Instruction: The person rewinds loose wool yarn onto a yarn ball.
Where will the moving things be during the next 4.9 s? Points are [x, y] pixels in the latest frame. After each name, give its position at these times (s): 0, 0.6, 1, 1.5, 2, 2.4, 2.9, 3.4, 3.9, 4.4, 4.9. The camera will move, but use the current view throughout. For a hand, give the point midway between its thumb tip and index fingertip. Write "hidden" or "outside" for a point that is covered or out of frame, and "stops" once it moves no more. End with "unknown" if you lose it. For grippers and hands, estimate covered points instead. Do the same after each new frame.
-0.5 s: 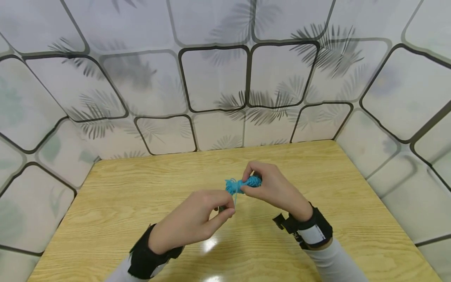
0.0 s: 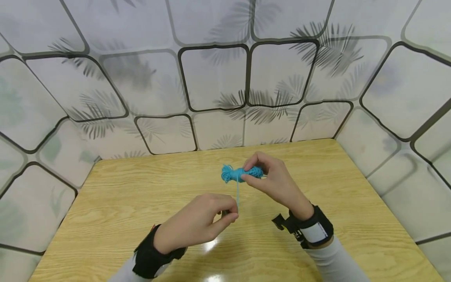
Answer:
blue yarn bundle: [242, 174] [241, 173] [237, 216] [239, 209] [239, 206] [238, 186] [233, 176] [229, 193] [230, 210] [237, 191] [237, 172]
left hand: [236, 220] [234, 216] [226, 198] [229, 204] [231, 208] [235, 214] [235, 219] [228, 209] [222, 199] [227, 207] [234, 217]
right hand: [244, 173] [248, 174] [244, 208] [239, 208] [239, 203] [237, 189] [239, 179] [240, 192] [239, 207] [235, 193] [241, 176]

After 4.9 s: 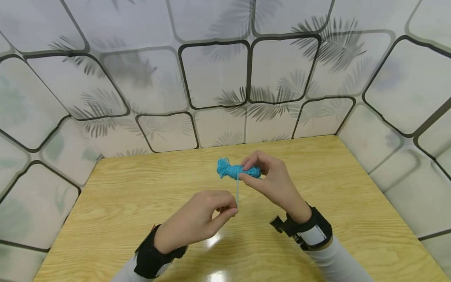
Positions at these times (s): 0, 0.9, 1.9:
blue yarn bundle: [238, 170] [227, 203] [225, 195]
left hand: [236, 214] [224, 198] [218, 198]
right hand: [242, 173] [235, 201] [231, 196]

